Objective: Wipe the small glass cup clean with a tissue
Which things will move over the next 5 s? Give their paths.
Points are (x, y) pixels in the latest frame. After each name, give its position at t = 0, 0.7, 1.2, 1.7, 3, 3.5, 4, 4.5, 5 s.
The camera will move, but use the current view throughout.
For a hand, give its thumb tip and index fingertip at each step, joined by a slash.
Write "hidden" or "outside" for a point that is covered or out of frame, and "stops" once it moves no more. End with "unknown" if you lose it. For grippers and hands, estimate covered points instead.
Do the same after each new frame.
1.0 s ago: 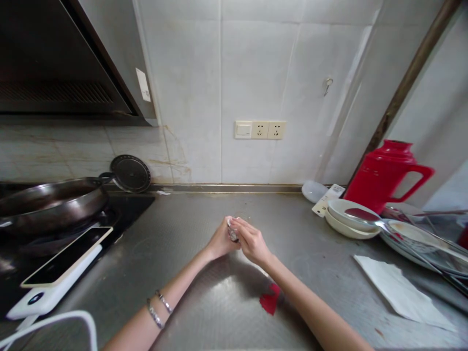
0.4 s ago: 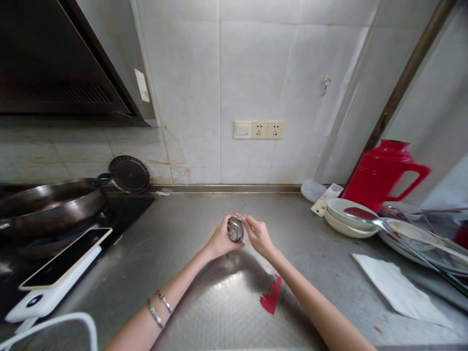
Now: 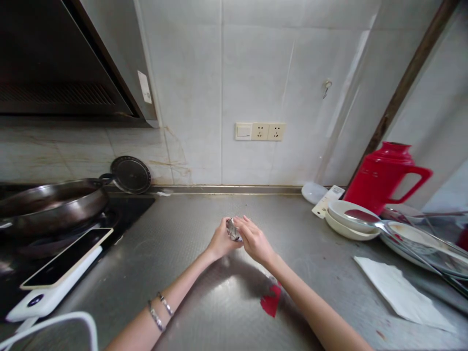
small folded white tissue: (234, 222) (232, 223) (229, 230) (236, 217) (232, 222) (237, 216) (227, 231) (237, 216) (244, 213)
left hand: (243, 243)/(234, 221) (245, 246)/(239, 227) (240, 239)/(232, 222) (249, 244)/(238, 221) (242, 235)/(240, 231) (245, 241)/(241, 231) (239, 236)/(236, 229) (243, 232)/(242, 231) (242, 243)/(229, 207)
right hand: (242, 232)/(230, 225) (239, 234)/(229, 232) (235, 244)/(223, 244) (245, 224)/(236, 218) (240, 234)/(229, 226) (245, 226)/(236, 219) (238, 236)/(227, 231) (241, 234)/(235, 216) (235, 235)/(238, 213)

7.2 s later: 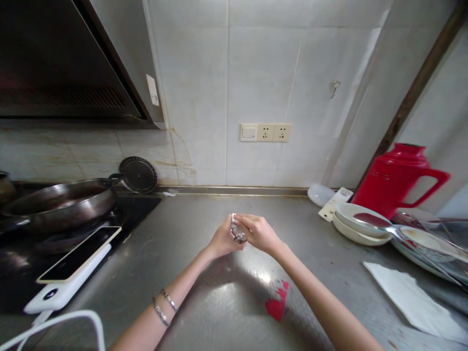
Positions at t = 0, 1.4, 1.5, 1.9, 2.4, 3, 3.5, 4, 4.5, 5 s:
small folded white tissue: (234, 217) (245, 226) (253, 221) (247, 220) (251, 218) (242, 225) (233, 219) (238, 222) (238, 222) (246, 217)
left hand: (245, 242)/(240, 223) (250, 243)/(240, 226) (252, 245)/(241, 226) (252, 242)/(240, 226) (252, 240)/(241, 227) (250, 231)/(239, 224) (248, 239)/(237, 223) unknown
right hand: (239, 224)/(230, 222) (252, 229)/(244, 227) (257, 223)/(249, 221) (251, 229)/(243, 221) (256, 226)/(249, 219) (249, 231)/(243, 226) (241, 228)/(230, 222) (244, 237)/(232, 232) (247, 232)/(239, 226) (247, 229)/(241, 216)

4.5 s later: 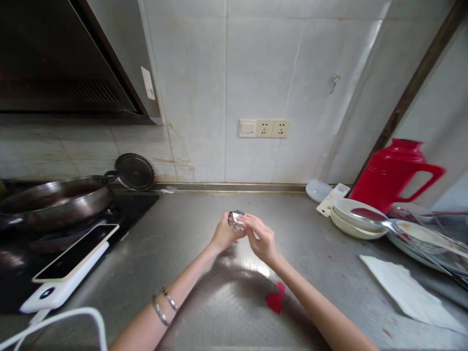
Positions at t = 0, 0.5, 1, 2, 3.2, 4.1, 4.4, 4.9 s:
small clear glass cup: (235, 220) (237, 222) (238, 221) (241, 229) (239, 231) (236, 224) stops
small folded white tissue: (238, 217) (246, 212) (244, 210) (244, 214) (237, 220) (233, 227) (246, 215) (245, 218)
left hand: (246, 232)/(236, 219) (247, 227)/(244, 223) (241, 225)/(241, 217) (250, 247)/(242, 217) (248, 243)/(244, 222) (244, 236)/(236, 219) (250, 237)/(239, 220) (248, 236)/(239, 225)
right hand: (247, 227)/(239, 222) (246, 225)/(240, 212) (236, 234)/(240, 209) (249, 217)/(243, 217) (243, 227)/(233, 220) (241, 234)/(230, 230) (250, 218)/(243, 213) (251, 220)/(244, 220)

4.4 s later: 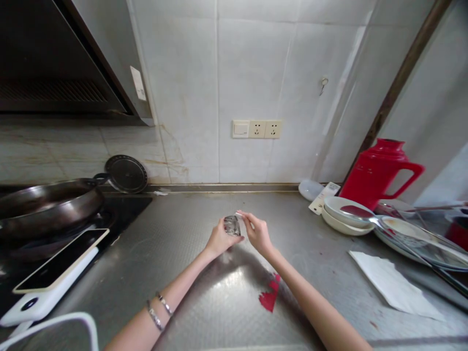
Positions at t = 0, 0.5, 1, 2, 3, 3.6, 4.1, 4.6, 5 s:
left hand: (243, 238)/(232, 221) (241, 237)/(233, 225) (241, 237)/(238, 228) (240, 237)/(235, 227) (240, 225)/(239, 230) (244, 241)/(235, 215) (243, 243)/(235, 218) (241, 240)/(233, 218) (243, 246)/(238, 220)
right hand: (243, 218)/(236, 214) (244, 220)/(237, 220) (239, 229)/(229, 220) (237, 230)/(227, 223) (230, 242)/(232, 215) (234, 228)/(235, 215) (244, 216)/(239, 214) (244, 218)/(237, 220) (243, 218)/(236, 218)

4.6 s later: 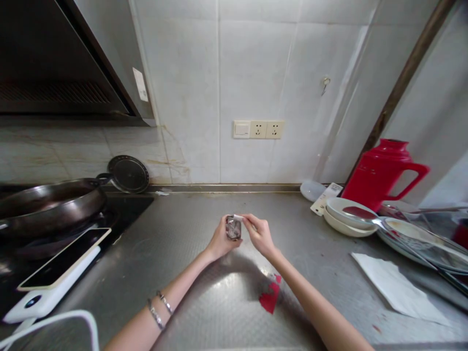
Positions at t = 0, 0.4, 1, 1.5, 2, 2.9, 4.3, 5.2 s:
small folded white tissue: (238, 216) (237, 217) (234, 227) (235, 217) (232, 221) (234, 218) (236, 224) (238, 215)
left hand: (241, 241)/(234, 218) (243, 246)/(238, 221) (239, 240)/(233, 218) (245, 244)/(237, 220) (242, 238)/(233, 221) (244, 234)/(242, 228) (242, 235)/(234, 222) (240, 225)/(240, 229)
right hand: (244, 219)/(237, 220) (243, 219)/(236, 218) (239, 230)/(229, 229) (243, 221)/(234, 216) (235, 235)/(223, 231) (240, 227)/(231, 220) (245, 219)/(239, 220) (231, 241)/(234, 213)

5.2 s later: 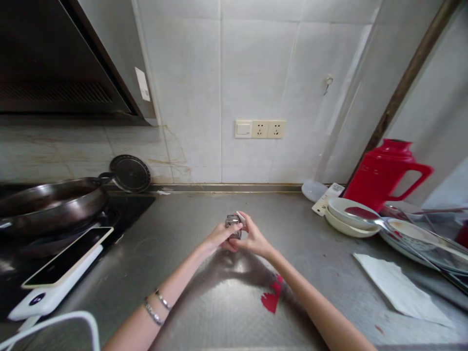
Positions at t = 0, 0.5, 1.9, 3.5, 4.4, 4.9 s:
small folded white tissue: (240, 214) (242, 218) (235, 221) (233, 221) (230, 224) (238, 216)
left hand: (242, 225)/(242, 228) (244, 242)/(237, 214) (244, 238)/(234, 217) unknown
right hand: (233, 241)/(236, 213) (232, 232)/(236, 214) (239, 235)/(228, 231) (239, 233)/(226, 227) (238, 234)/(227, 228) (246, 220)/(239, 219)

